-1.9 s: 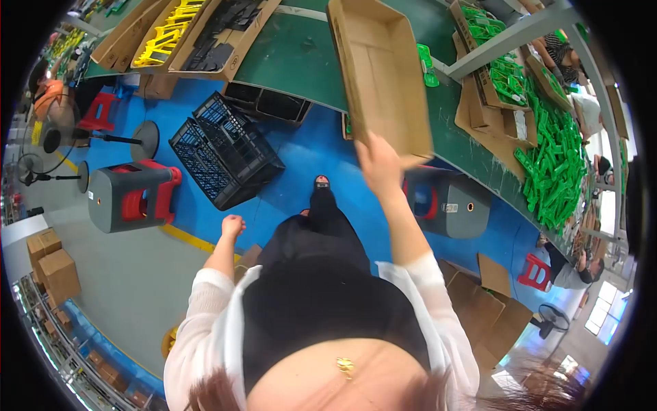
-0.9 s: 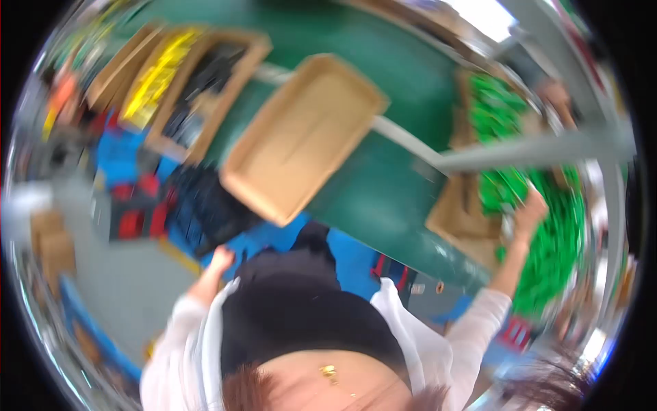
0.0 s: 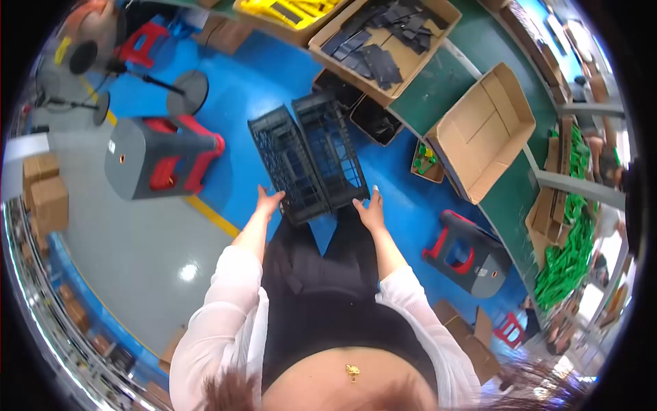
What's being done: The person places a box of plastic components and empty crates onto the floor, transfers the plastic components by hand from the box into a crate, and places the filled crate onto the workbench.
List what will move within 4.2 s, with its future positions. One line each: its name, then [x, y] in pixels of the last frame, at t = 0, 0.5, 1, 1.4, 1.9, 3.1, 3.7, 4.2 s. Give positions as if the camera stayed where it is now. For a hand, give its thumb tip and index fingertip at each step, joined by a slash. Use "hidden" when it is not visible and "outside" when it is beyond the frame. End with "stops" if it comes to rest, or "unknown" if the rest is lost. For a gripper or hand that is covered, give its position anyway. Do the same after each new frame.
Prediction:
black plastic crate: [285, 164] [275, 143] [277, 140] [278, 172] stops
black plastic crate: [331, 150] [317, 147] [318, 152] [314, 146] stops
large cardboard box of yellow parts: [259, 362] [259, 362] [259, 362] [262, 338] [265, 356] [408, 301] [411, 297] [417, 290]
left hand: [283, 192]/[260, 185] [261, 159]/[265, 141] [275, 139]/[271, 130] [332, 365]/[345, 359] [334, 383]/[338, 383] [427, 257]/[428, 252] [433, 254]/[431, 249] [291, 238]/[291, 227]
right hand: [356, 200]/[377, 188] [326, 196]/[331, 191] [260, 355]/[267, 360] [182, 345]/[179, 346] [193, 338]/[194, 337] [387, 373]/[384, 371] [391, 366]/[388, 366] [389, 372]/[385, 373]

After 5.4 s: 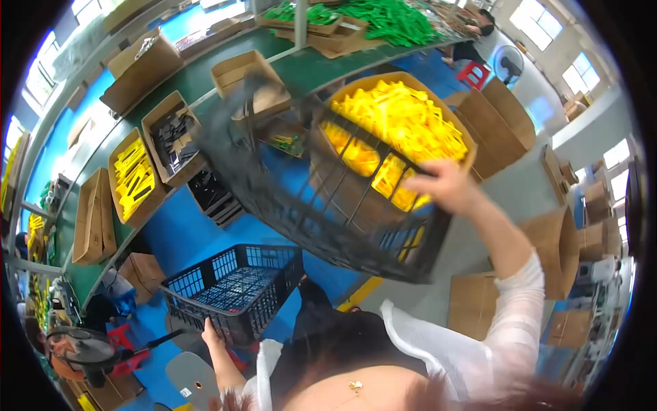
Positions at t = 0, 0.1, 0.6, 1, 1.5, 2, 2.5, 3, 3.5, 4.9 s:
black plastic crate: [236, 288] [238, 296] [217, 292] [244, 140] [341, 75] [355, 75] [374, 68] [366, 72] [358, 77] [358, 77]
black plastic crate: [323, 185] [400, 170] [567, 178] [463, 131] [467, 76] [467, 127] [457, 203] [451, 191] stops
bunch of yellow plastic parts: hidden hidden hidden hidden hidden hidden hidden hidden [401, 154] [396, 52]
left hand: [206, 315]/[212, 316] [214, 334]/[220, 335] [198, 400]/[200, 397] [167, 212]/[175, 204] [273, 54]/[276, 58] [305, 77]/[308, 83] [362, 78]/[357, 68] [345, 73]/[347, 63] [400, 130]/[376, 116] [404, 26]/[401, 33]
right hand: [410, 188]/[418, 185] [519, 174]/[515, 177] [613, 208]/[608, 198] [499, 166]/[511, 172] [511, 144]/[516, 156] [505, 193]/[503, 211] [464, 235]/[457, 245] [444, 238]/[444, 247] [421, 154]/[431, 163] [406, 39]/[404, 34]

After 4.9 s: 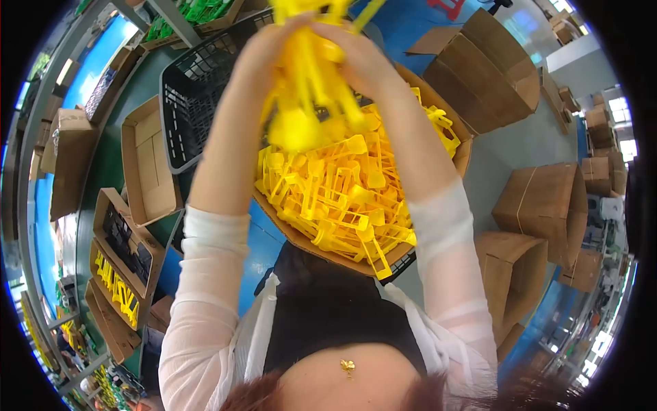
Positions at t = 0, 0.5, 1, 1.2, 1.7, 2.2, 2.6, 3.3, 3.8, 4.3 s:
black plastic crate: [210, 92] [292, 86] [283, 87] stops
bunch of yellow plastic parts: [311, 77] [263, 72] [263, 72] [263, 72] [263, 72] [263, 72] [263, 72] hidden hidden hidden
bunch of yellow plastic parts: hidden hidden hidden hidden [383, 170] [370, 177] [368, 177] [272, 68] [267, 72] [267, 72]
left hand: [310, 18]/[312, 30] [301, 125]/[295, 102] [318, 149]/[291, 130] [306, 172]/[267, 177] [380, 175]/[336, 158] [363, 161]/[331, 164] [371, 152]/[354, 146] [222, 39]/[221, 48] [332, 136]/[297, 129] [336, 132]/[322, 143]
right hand: [323, 46]/[319, 27] [399, 123]/[406, 115] [397, 185]/[394, 171] [433, 127]/[445, 126] [411, 138]/[410, 132] [400, 156]/[407, 146] [390, 165]/[386, 153] [297, 25]/[311, 23] [382, 99]/[391, 99] [389, 118]/[400, 116]

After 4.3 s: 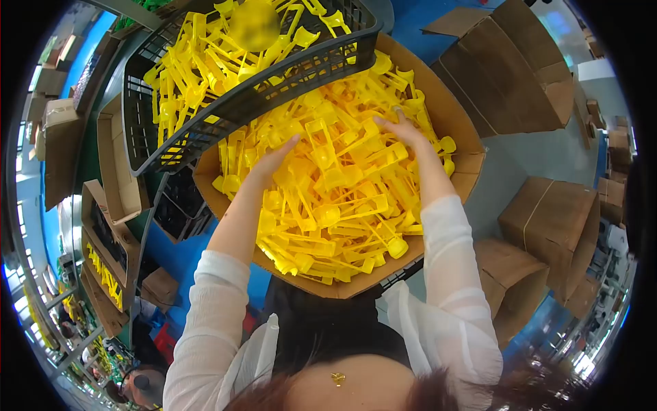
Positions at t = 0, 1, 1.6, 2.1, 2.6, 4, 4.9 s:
bunch of yellow plastic parts: [339, 149] [306, 150] [195, 78] hidden hidden hidden hidden
bunch of yellow plastic parts: hidden hidden hidden [358, 190] [359, 207] [252, 39] [246, 52]
left hand: [298, 138]/[289, 145] [313, 131]/[281, 108] [191, 132]/[187, 128] [338, 212]/[306, 180] [333, 202]/[322, 197] [187, 64]/[171, 55] [264, 147]/[232, 133]
right hand: [377, 117]/[398, 111] [428, 151]/[351, 96] [392, 64]/[399, 66] [386, 163]/[402, 161] [385, 203]/[395, 176] [296, 7]/outside [360, 115]/[381, 111]

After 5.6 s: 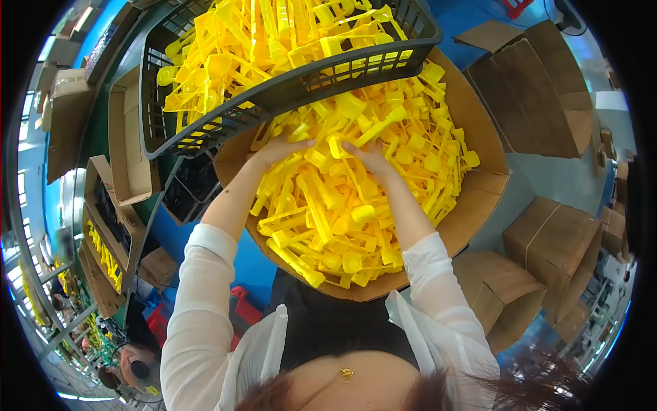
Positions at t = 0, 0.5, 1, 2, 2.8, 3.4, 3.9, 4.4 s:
bunch of yellow plastic parts: [326, 164] [374, 169] [353, 7] [230, 22] [230, 22] hidden hidden hidden
left hand: [312, 144]/[289, 127] [369, 174]/[350, 142] outside [149, 27]/[138, 25] outside outside outside [299, 192]/[291, 170]
right hand: [343, 145]/[365, 128] [389, 171]/[381, 158] outside outside outside outside outside [417, 188]/[423, 201]

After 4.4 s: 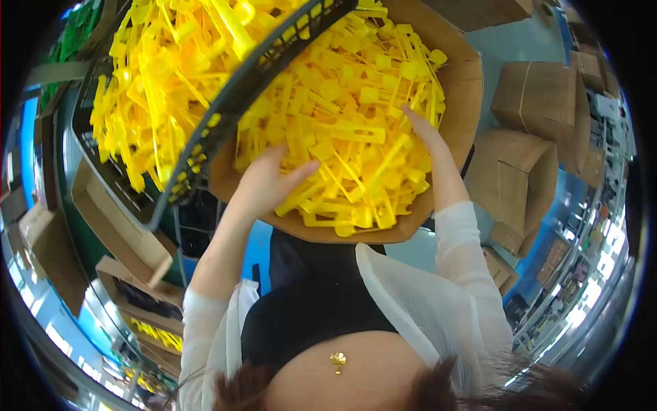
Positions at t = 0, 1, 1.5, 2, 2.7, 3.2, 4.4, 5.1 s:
bunch of yellow plastic parts: hidden [383, 159] [370, 168] [420, 142] [87, 97] [112, 75] hidden hidden
bunch of yellow plastic parts: hidden hidden hidden hidden hidden hidden [362, 106] [349, 111]
left hand: [316, 169]/[292, 153] [358, 162]/[332, 140] [366, 152]/[338, 130] [417, 138]/[364, 104] [50, 95]/[49, 88] [66, 145]/[44, 142] [316, 86]/[278, 79] [340, 76]/[332, 92]
right hand: [405, 106]/[415, 115] [419, 134]/[401, 142] [393, 148]/[380, 147] [447, 135]/[426, 107] [69, 63]/[92, 34] outside [418, 74]/[423, 72] [375, 92]/[378, 84]

